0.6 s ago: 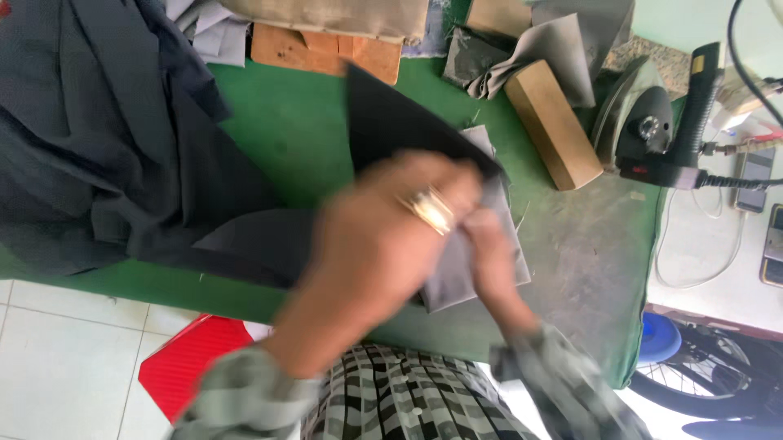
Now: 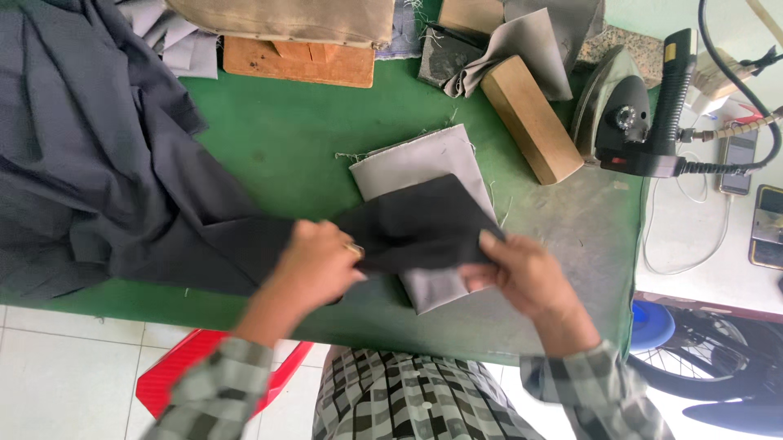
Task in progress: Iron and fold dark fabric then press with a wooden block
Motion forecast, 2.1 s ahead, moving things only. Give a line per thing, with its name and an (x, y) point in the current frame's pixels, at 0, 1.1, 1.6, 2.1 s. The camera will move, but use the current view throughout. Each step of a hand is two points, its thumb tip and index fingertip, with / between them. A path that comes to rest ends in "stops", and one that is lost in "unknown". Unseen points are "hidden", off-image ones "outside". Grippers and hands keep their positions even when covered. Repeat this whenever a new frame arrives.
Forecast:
dark fabric garment: (208, 214) (342, 222) (480, 157) (343, 224)
left hand: (359, 278)/(345, 268) (317, 192)/(323, 182) unknown
right hand: (482, 240)/(468, 251) (553, 213)/(537, 228) (475, 180)/(463, 193) (449, 269)/(446, 254)

